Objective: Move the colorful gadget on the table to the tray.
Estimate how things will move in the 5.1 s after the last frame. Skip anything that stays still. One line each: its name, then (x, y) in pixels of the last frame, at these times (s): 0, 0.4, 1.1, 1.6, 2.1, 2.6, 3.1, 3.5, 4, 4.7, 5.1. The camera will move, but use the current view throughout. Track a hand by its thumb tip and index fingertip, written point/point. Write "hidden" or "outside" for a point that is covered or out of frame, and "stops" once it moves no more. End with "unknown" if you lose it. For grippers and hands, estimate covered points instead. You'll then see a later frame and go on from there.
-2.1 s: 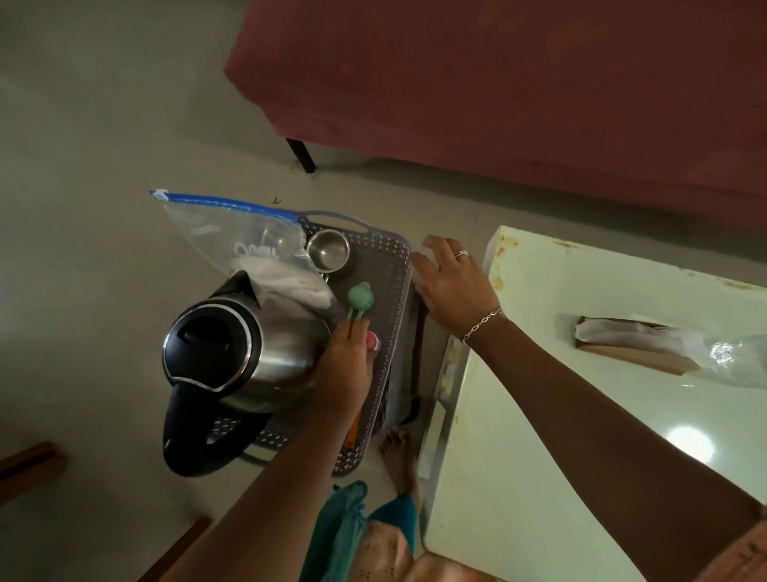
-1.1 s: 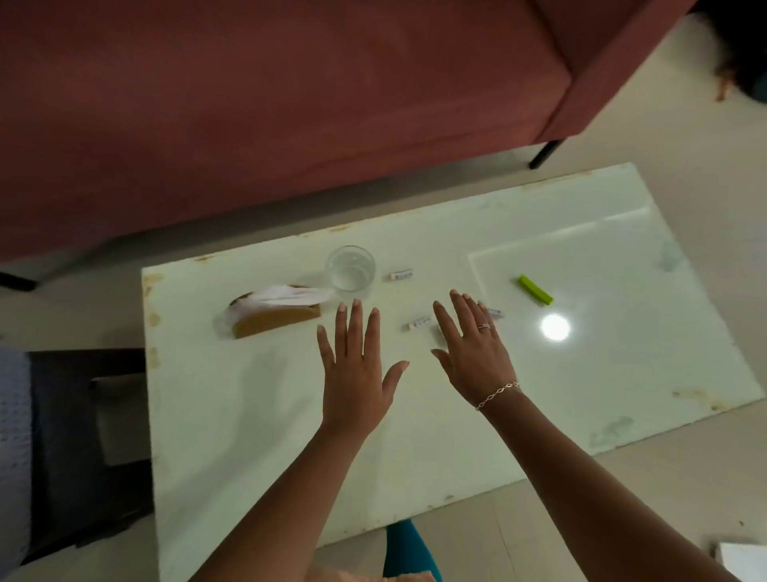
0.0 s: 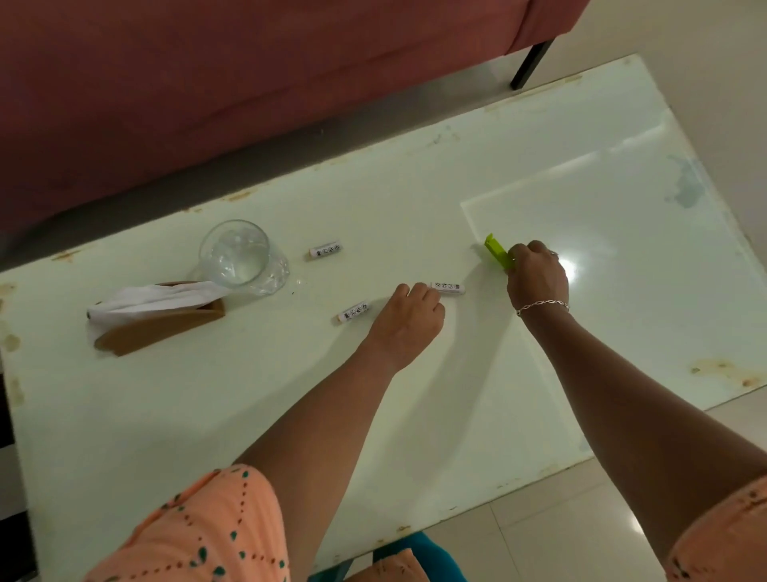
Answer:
lime green bag clip: (501, 253) (401, 300) outside outside outside outside stops
pink bag clip: (348, 339) (280, 367) outside outside outside outside outside outside stops
left hand: (424, 332)/(422, 328) (288, 357)/(283, 371) outside outside outside outside outside outside outside (114, 460)/(49, 413) (296, 394)/(294, 354)
right hand: (522, 269)/(519, 260) (412, 308)/(411, 296) outside outside outside outside outside outside outside (172, 421)/(132, 375) (399, 345)/(387, 307)

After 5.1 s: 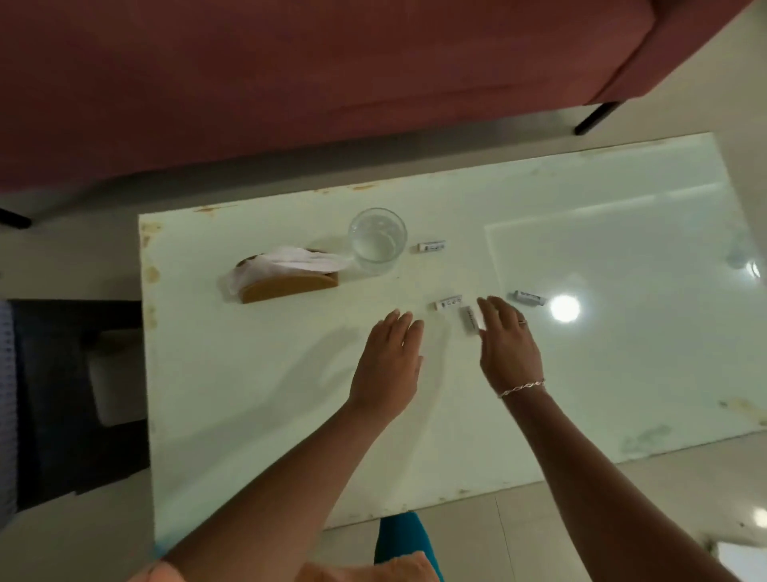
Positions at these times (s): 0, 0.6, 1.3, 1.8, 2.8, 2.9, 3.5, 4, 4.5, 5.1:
white battery: (448, 302) (343, 332) (161, 384) outside outside outside outside outside stops
white battery: (529, 298) (520, 309) (225, 343) outside outside stops
left hand: (414, 359)/(416, 326) (437, 311)/(442, 304) (150, 399)/(143, 395) outside outside outside unknown
right hand: (497, 336)/(491, 303) (535, 315)/(526, 306) (227, 350)/(217, 336) outside outside outside outside outside (292, 339)/(291, 326) (471, 321)/(486, 304)

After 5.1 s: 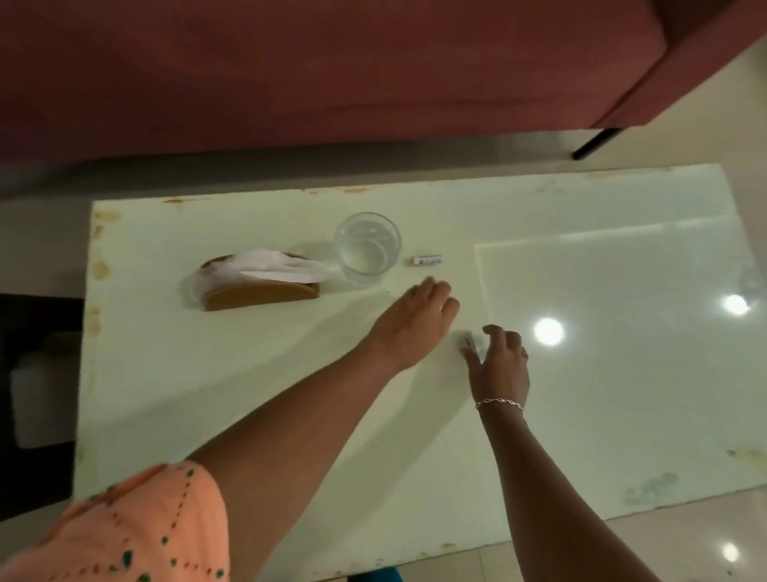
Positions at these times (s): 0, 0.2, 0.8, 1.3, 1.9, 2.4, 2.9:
white battery: (470, 346) (472, 337) (434, 402) (4, 358) outside outside outside
white battery: (427, 259) (388, 274) (223, 338) outside outside outside outside
left hand: (425, 315)/(439, 313) (437, 270)/(453, 245) (352, 380)/(362, 371) outside outside outside outside
right hand: (467, 347)/(484, 328) (469, 339)/(481, 319) (438, 385)/(436, 376) outside outside outside outside

